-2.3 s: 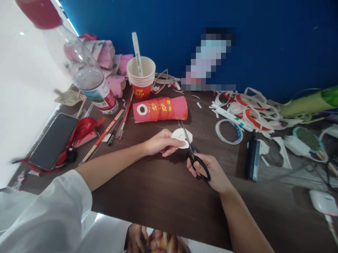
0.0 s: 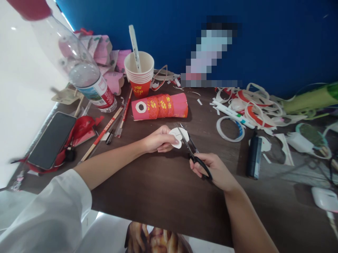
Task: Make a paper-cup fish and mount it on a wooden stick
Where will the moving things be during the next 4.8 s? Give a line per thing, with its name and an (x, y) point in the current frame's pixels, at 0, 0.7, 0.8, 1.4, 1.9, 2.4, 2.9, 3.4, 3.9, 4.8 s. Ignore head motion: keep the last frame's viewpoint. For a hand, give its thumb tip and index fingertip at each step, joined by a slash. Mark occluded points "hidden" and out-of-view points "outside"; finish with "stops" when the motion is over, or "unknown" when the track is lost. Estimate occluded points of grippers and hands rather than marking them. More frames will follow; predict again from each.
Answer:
white paper cutout: (178, 137) (184, 130) (185, 129) (183, 133) (182, 133) (182, 132) (181, 132) (180, 132) (179, 133) (185, 138)
left hand: (180, 143)/(163, 146) (191, 134)/(182, 140) (190, 133)/(182, 139) (188, 138)/(180, 143) (185, 137)/(178, 142) (185, 136)/(177, 141) (183, 135)/(177, 140) (182, 136)/(176, 140) (182, 135)/(173, 141) (185, 136)/(177, 144)

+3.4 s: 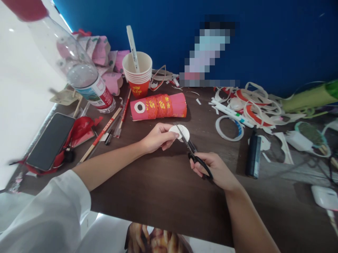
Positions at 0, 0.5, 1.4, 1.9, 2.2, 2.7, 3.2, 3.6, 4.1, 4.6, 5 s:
white paper cutout: (179, 132) (178, 133) (184, 138) (185, 139) (188, 141) (189, 141) (188, 140) stops
left hand: (181, 135)/(174, 140) (181, 135)/(172, 141) (183, 136)/(176, 143) (184, 137)/(177, 144) (187, 140)/(176, 148) (190, 144)/(185, 155) (189, 144)/(188, 155) (189, 142)/(184, 154) (190, 142)/(185, 153) (188, 142)/(182, 152) (188, 142)/(175, 151)
right hand: (193, 161)/(199, 172) (190, 161)/(198, 172) (192, 163)/(200, 173) (190, 163)/(197, 171) (192, 162)/(195, 170) (197, 162)/(190, 168) (195, 160)/(188, 166) (197, 161)/(191, 167) (195, 161)/(192, 167) (195, 161)/(195, 168) (195, 160)/(196, 169)

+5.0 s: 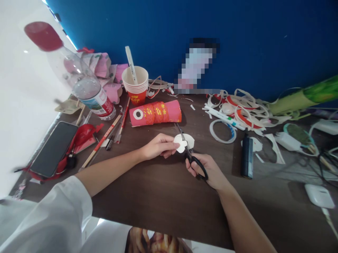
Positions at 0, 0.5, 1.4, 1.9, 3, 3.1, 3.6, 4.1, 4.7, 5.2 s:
white paper cutout: (181, 143) (180, 143) (180, 140) (179, 140) (178, 143) (178, 143) (176, 143) (174, 143) (173, 143) (172, 142)
left hand: (183, 145)/(171, 154) (182, 143)/(173, 152) (181, 137)/(170, 149) (179, 136)/(169, 148) (182, 139)/(167, 149) (182, 139)/(167, 149) (181, 139)/(166, 148) (178, 140)/(164, 146) (177, 140)/(162, 145) (174, 139)/(164, 145)

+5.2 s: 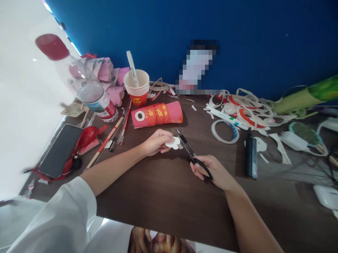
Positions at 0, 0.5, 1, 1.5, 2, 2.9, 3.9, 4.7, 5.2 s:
black-handled scissors: (192, 158) (195, 156) (233, 132) (217, 132) (218, 130) (218, 130) (224, 130) (189, 152) (191, 151)
white paper cutout: (173, 143) (171, 139) (183, 154) (174, 128) (174, 128) (182, 132) (179, 132) (180, 133) (190, 129)
crescent-shaped white paper scrap: hidden (177, 146) (204, 131) stops
left hand: (176, 140)/(165, 146) (173, 137)/(164, 141) (186, 154)/(173, 158) (174, 130)/(169, 145) (173, 130)/(171, 146) (179, 135)/(175, 142) (179, 132)/(176, 132) (178, 130)/(177, 130) (177, 131)/(172, 128)
right hand: (193, 163)/(198, 174) (192, 160)/(198, 170) (216, 138)/(223, 139) (202, 143)/(203, 136) (181, 151)/(174, 148) (181, 133)/(181, 131) (231, 136)/(233, 135) (186, 154)/(185, 161) (187, 153)/(187, 160)

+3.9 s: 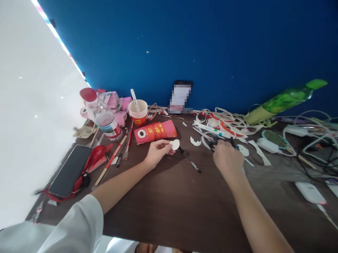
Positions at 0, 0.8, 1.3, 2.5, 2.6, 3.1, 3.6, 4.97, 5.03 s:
black-handled scissors: (211, 141) (185, 160) (187, 160) (187, 161) (186, 162) (187, 162) (185, 163) (251, 150) (253, 149)
white paper cutout: (175, 145) (176, 146) (183, 142) (172, 137) (172, 137) (174, 137) (173, 138) (295, 123) (288, 120)
left hand: (175, 144)/(172, 145) (174, 143)/(173, 143) (173, 144)/(169, 142) (171, 140)/(170, 145) (171, 140)/(170, 145) (172, 140)/(171, 145) (173, 143)/(171, 147) (174, 148)/(174, 152) (175, 149)/(175, 152)
right hand: (217, 145)/(219, 145) (182, 162)/(183, 170) (183, 161)/(184, 169) (184, 167)/(191, 173) (183, 167)/(192, 174) (182, 169)/(191, 174) (182, 169)/(192, 174) (243, 146)/(245, 152) (243, 145)/(242, 150)

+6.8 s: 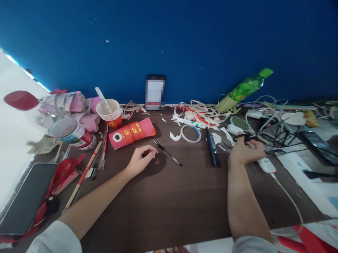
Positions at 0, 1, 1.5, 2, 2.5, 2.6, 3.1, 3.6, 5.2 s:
black-handled scissors: (252, 136) (251, 136) (251, 136) (254, 136) (262, 124) (261, 123) (261, 127) (261, 128) (244, 123)
white paper cutout: (295, 119) (291, 118) (292, 118) (295, 118) (307, 106) (304, 104) (307, 110) (305, 110) (285, 102)
right hand: (236, 136)/(248, 141) (237, 134)/(248, 141) (238, 135)/(247, 141) (241, 135)/(250, 141) (249, 126)/(257, 129) (249, 126)/(257, 129) (250, 128)/(259, 132) (250, 128)/(260, 133) (231, 120)/(234, 129)

